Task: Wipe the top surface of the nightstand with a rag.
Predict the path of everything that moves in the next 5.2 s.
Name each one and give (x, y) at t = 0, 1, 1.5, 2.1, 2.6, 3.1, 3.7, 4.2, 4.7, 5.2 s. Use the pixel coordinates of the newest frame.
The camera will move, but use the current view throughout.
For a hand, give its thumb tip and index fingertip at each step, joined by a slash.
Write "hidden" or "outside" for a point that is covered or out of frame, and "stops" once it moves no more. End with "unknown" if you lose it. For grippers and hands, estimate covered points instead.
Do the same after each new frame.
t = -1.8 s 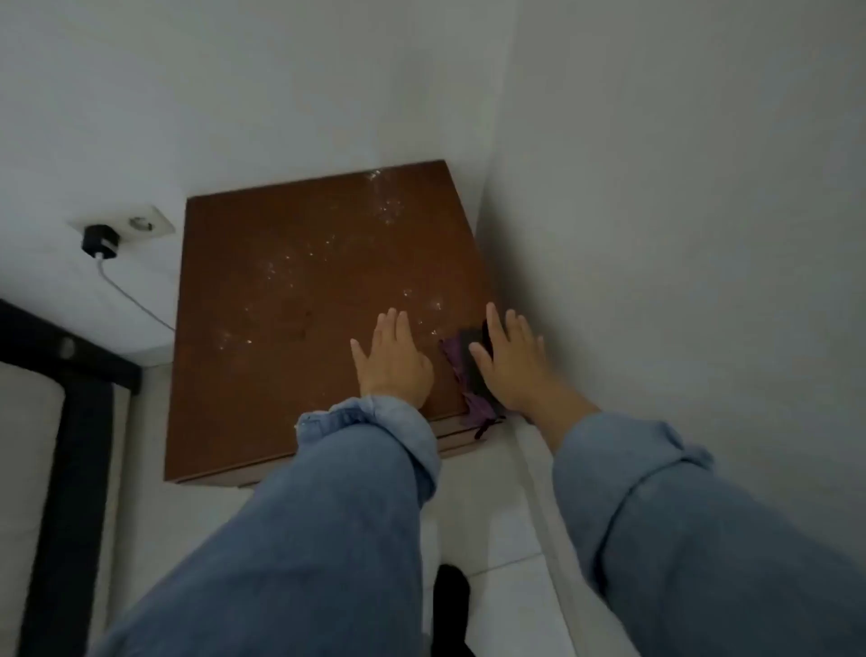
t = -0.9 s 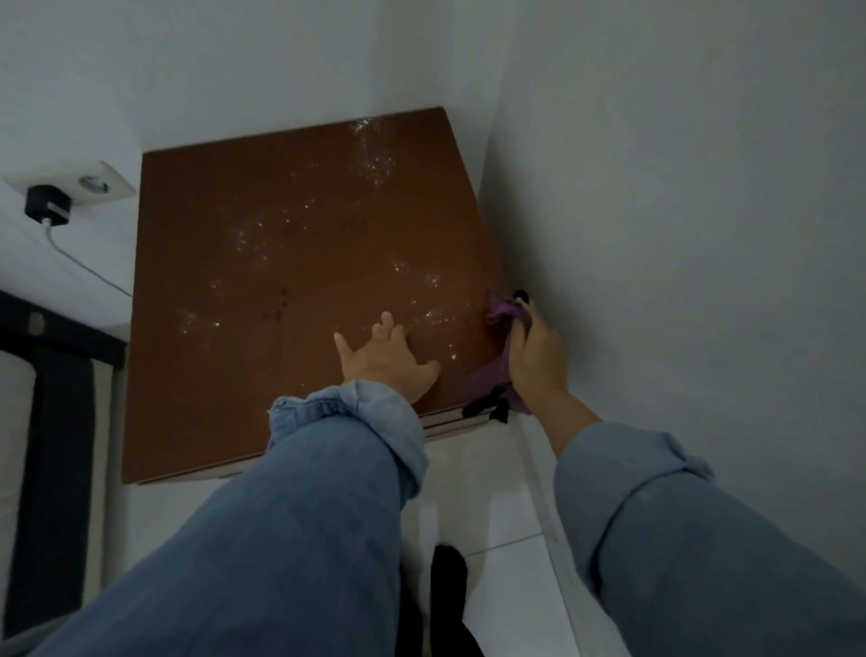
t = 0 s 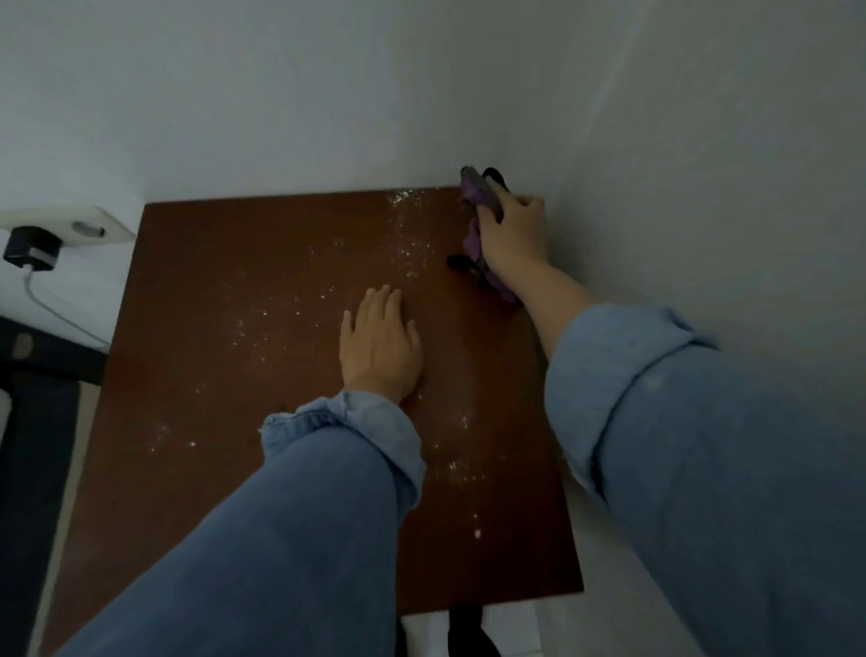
purple and grey rag: (480, 233) (442, 243) (465, 364) (472, 426) (475, 466) (492, 624) (499, 562) (434, 292) (416, 221) (382, 234)
left hand: (410, 315)/(396, 283) (405, 327)/(394, 286) (402, 329)/(394, 287) (402, 380)/(393, 334) (391, 472)/(381, 412) (391, 470)/(378, 413) (391, 466)/(377, 411) (341, 340)/(327, 298) stops
right hand: (483, 200)/(492, 173) (436, 240)/(427, 199) (461, 358)/(443, 320) (469, 409)/(448, 370) (482, 443)/(457, 411) (489, 593)/(462, 565) (488, 490)/(468, 516) (445, 267)/(444, 246) (426, 206)/(434, 180) (388, 218)/(359, 192)

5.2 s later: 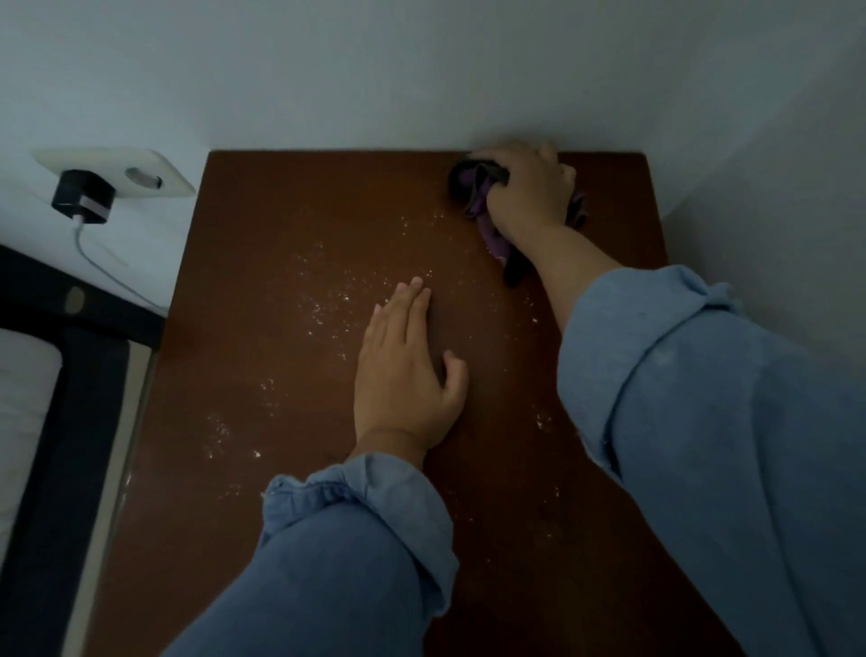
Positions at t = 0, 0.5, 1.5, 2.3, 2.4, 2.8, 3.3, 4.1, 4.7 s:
purple and grey rag: (501, 210) (514, 366) (537, 563) outside outside (535, 403) (483, 211) (426, 253) (432, 483)
left hand: (449, 347)/(423, 285) (437, 349)/(423, 287) (421, 585)/(407, 483) (428, 567)/(408, 479) (429, 570)/(409, 480) (360, 443)/(350, 374) (363, 409)/(357, 343) (356, 406)/(354, 340) (345, 413)/(351, 343)
right hand: (504, 189)/(469, 153) (511, 338)/(471, 316) (527, 525)/(484, 508) outside outside/(563, 627) (549, 377)/(553, 351) (505, 186)/(507, 164) (416, 244)/(393, 214) (411, 477)/(388, 455)

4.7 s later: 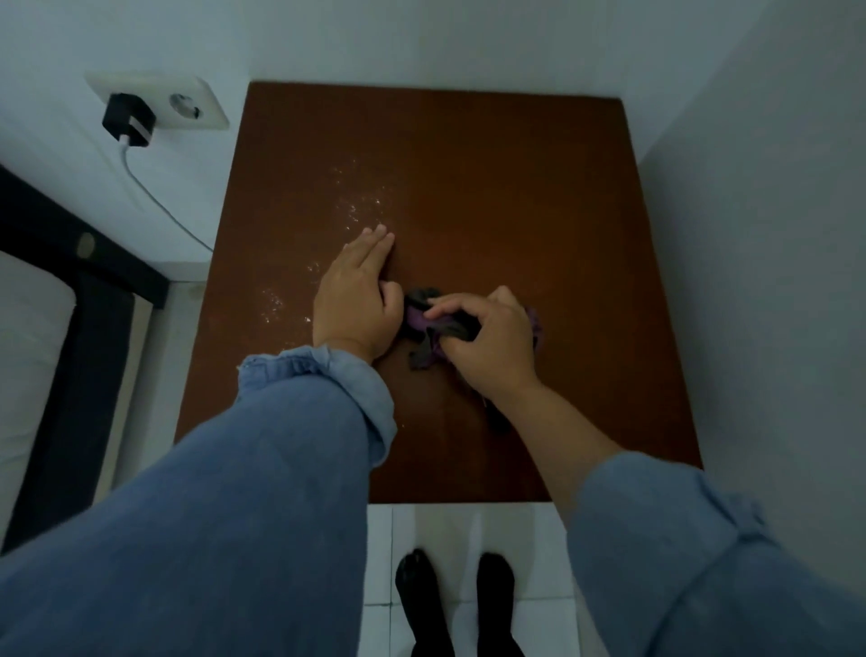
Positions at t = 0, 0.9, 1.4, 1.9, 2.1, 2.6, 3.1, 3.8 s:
purple and grey rag: (457, 333) (456, 458) (483, 567) (469, 298) (463, 207) (397, 120) (362, 177) (366, 288)
left hand: (385, 281)/(386, 232) (372, 444)/(366, 379) (376, 441)/(366, 383) (340, 341)/(330, 288) (333, 282)/(317, 231) (333, 278)/(323, 224) (328, 278)/(319, 224) (320, 280)/(318, 229)
right hand: (439, 332)/(423, 308) (446, 455)/(423, 425) (482, 546)/(451, 534) (474, 267)/(468, 252) (474, 173)/(469, 157) (400, 115)/(400, 77) (369, 182)/(333, 149) (371, 296)/(341, 262)

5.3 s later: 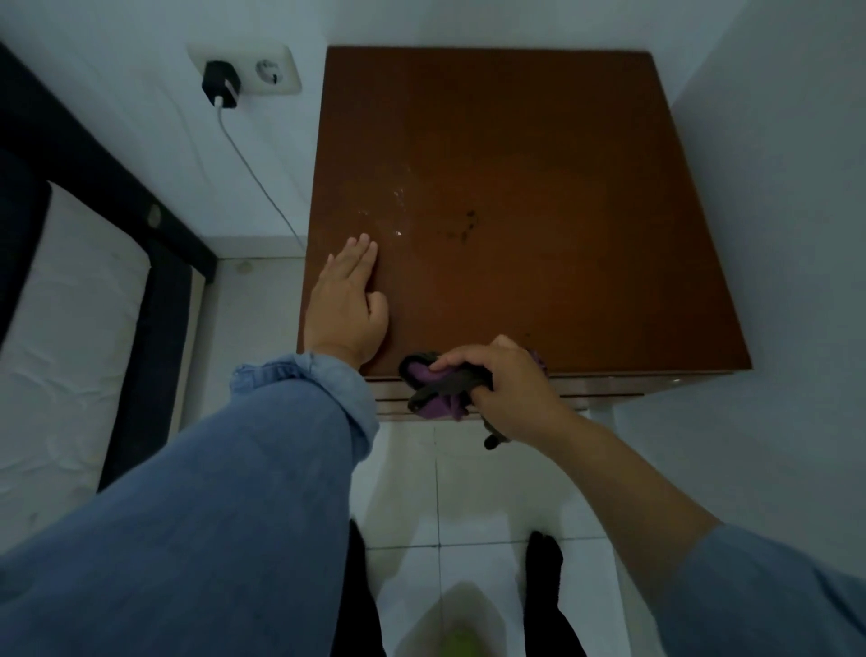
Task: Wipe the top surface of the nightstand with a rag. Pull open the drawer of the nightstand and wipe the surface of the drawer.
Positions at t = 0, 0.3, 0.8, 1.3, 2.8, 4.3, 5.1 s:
purple and grey rag: (453, 389) (478, 305) (438, 100) (373, 67) (359, 194) (337, 349) (633, 433)
wooden drawer with keyhole lock: (568, 387) (568, 387) (568, 387) (568, 387) (568, 387) (568, 387) (503, 449)
left hand: (373, 289)/(371, 241) (370, 268)/(370, 232) (359, 207)/(346, 171) (357, 203)/(345, 167) (322, 272)/(288, 225) (335, 375)/(309, 368) (360, 408)/(315, 371)
right hand: (476, 385)/(432, 367) (464, 278)/(456, 262) (446, 63)/(448, 49) (377, 67)/(366, 36) (374, 198)/(335, 173) (363, 349)/(313, 331) (650, 436)/(669, 387)

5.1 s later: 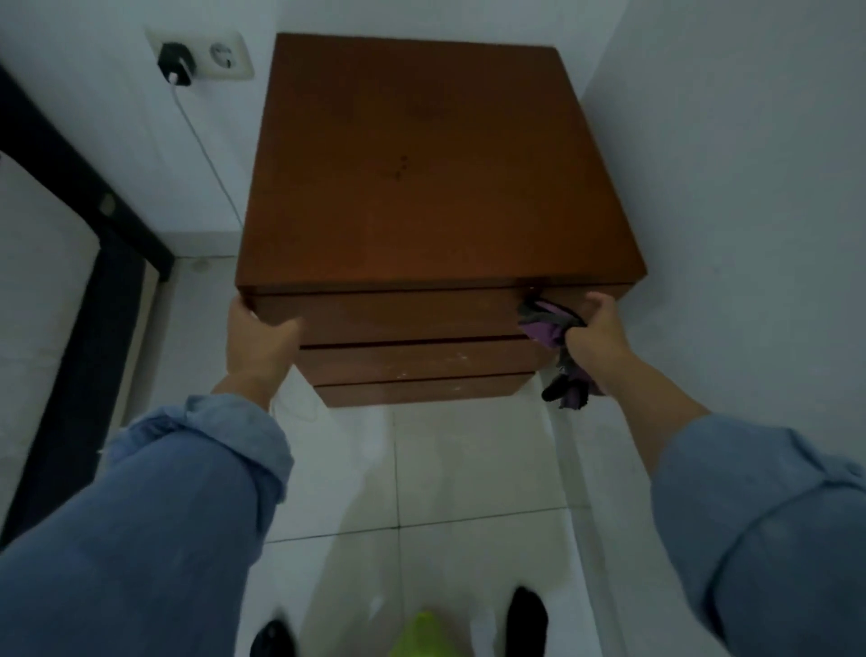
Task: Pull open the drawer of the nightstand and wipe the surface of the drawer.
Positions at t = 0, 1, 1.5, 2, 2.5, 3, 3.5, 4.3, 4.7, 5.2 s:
purple and grey rag: (558, 341) (610, 363) (610, 320) (477, 338) (349, 360) (346, 308) (276, 335) (315, 307) stops
wooden drawer with keyhole lock: (426, 316) (455, 351) (456, 346) (440, 350) (452, 346) (440, 340) (445, 342) (456, 334) (442, 311) (442, 311)
left hand: (304, 321)/(262, 292) (320, 370)/(260, 318) (426, 382)/(415, 311) (362, 367)/(351, 301) (334, 381)/(320, 320) (268, 355)/(256, 311) (235, 347)/(256, 319) (232, 327)/(257, 306) (242, 310)/(265, 304) (252, 330)/(266, 305)
right hand: (570, 338)/(586, 299) (632, 354)/(636, 310) (622, 331)/(627, 289) (486, 349)/(472, 304) (350, 364)/(336, 324) (376, 325)/(361, 273) (296, 348)/(288, 296) (318, 320)/(279, 291) (312, 315)/(278, 300) (317, 308)/(278, 294)

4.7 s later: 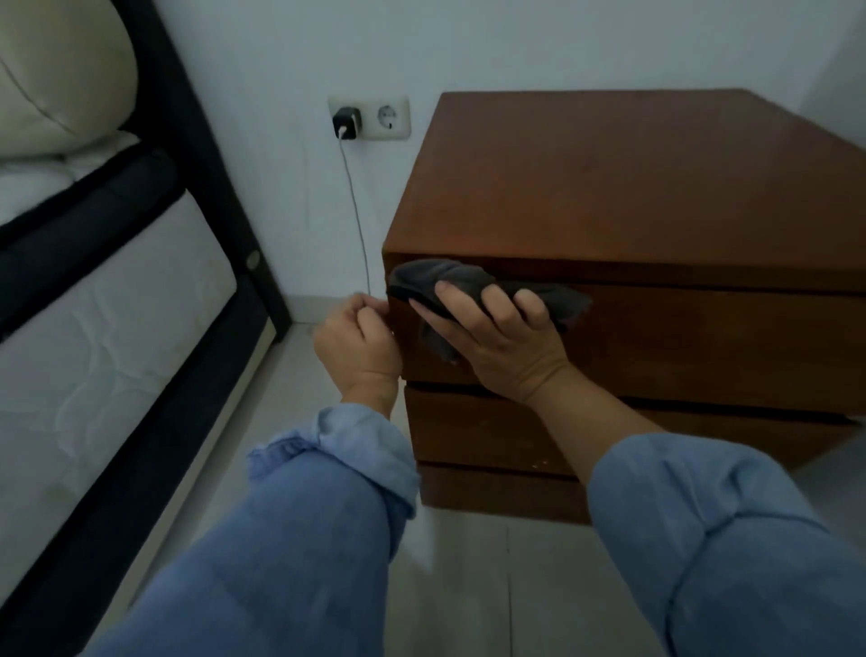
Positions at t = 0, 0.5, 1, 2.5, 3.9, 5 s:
purple and grey rag: (471, 298) (468, 303) (458, 341) (608, 406) (711, 447) outside
left hand: (368, 308)/(395, 309) (373, 337)/(395, 312) (392, 382)/(404, 344) (533, 463)/(528, 385) (631, 475)/(620, 391) (689, 483)/(677, 396)
right hand: (458, 321)/(419, 293) (464, 317)/(421, 282) (453, 360)/(416, 334) (625, 409)/(606, 350) (742, 439)/(696, 402) outside

